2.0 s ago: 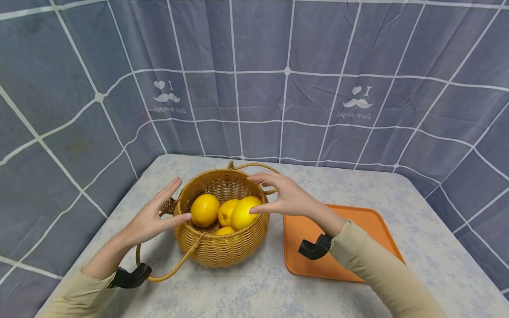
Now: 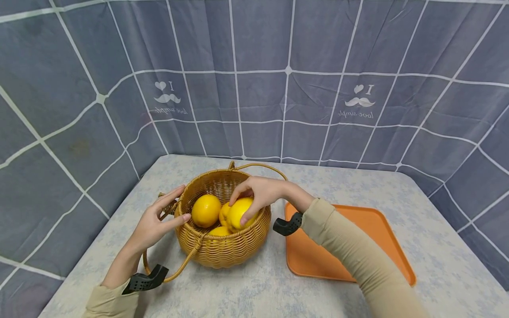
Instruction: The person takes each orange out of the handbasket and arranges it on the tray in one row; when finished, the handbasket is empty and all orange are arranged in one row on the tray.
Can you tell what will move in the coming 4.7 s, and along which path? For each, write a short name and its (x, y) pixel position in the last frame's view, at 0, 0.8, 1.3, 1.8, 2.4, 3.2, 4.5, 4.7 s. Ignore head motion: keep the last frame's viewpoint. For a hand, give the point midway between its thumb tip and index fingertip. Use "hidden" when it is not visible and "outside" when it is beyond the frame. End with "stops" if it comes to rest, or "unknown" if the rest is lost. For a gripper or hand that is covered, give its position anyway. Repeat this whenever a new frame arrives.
yellow orange: (243, 213) (241, 208) (254, 199) (283, 201) (308, 218) (305, 228) (300, 226) (299, 226)
right hand: (233, 215) (234, 201) (249, 191) (281, 194) (306, 211) (303, 223) stops

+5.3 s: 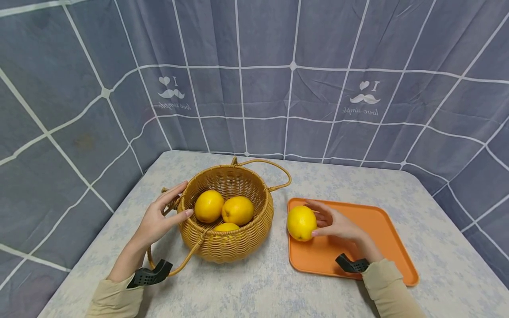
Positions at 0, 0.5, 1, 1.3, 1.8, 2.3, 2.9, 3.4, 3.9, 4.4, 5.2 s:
right hand: (307, 215) (303, 183) (263, 161) (240, 164) (215, 176) (214, 195) (223, 210) (227, 212) (226, 211) (225, 210) (218, 207)

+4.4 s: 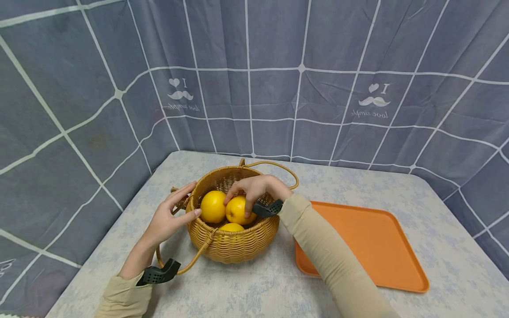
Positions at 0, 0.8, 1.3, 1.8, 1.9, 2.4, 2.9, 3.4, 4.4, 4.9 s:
yellow orange: (240, 210) (237, 207) (241, 189) (272, 185) (280, 187) (314, 197) (338, 210) (345, 223) (340, 230) (340, 230)
right hand: (232, 211) (225, 207) (230, 183) (261, 179) (268, 179) (301, 185) (327, 195) (336, 207) (332, 215) (331, 218)

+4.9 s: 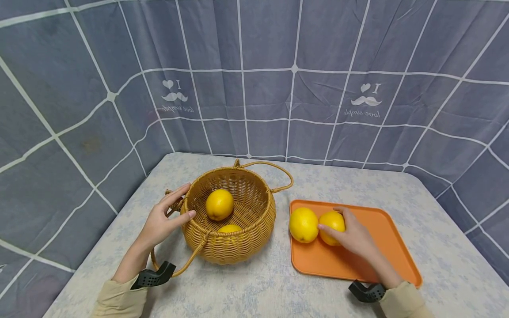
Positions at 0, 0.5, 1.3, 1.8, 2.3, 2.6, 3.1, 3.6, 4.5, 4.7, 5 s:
right hand: (325, 217) (327, 216) (307, 175) (268, 153) (229, 145) (214, 150) (206, 168) (206, 186) (209, 201) (211, 204) (210, 208)

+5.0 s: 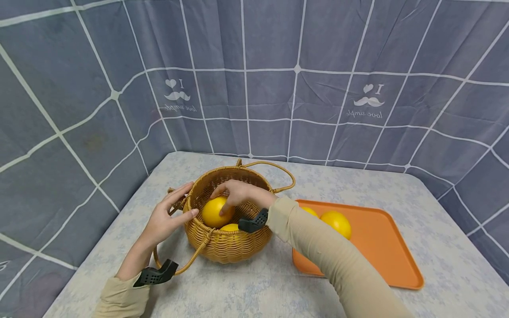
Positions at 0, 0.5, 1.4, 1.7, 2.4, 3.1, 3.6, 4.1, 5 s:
yellow orange: (217, 212) (215, 214) (215, 213) (214, 212) (223, 205) (251, 190) (279, 183) (314, 184) (362, 205)
right hand: (212, 207) (212, 211) (212, 213) (211, 209) (222, 202) (253, 187) (282, 180) (318, 183) (369, 205)

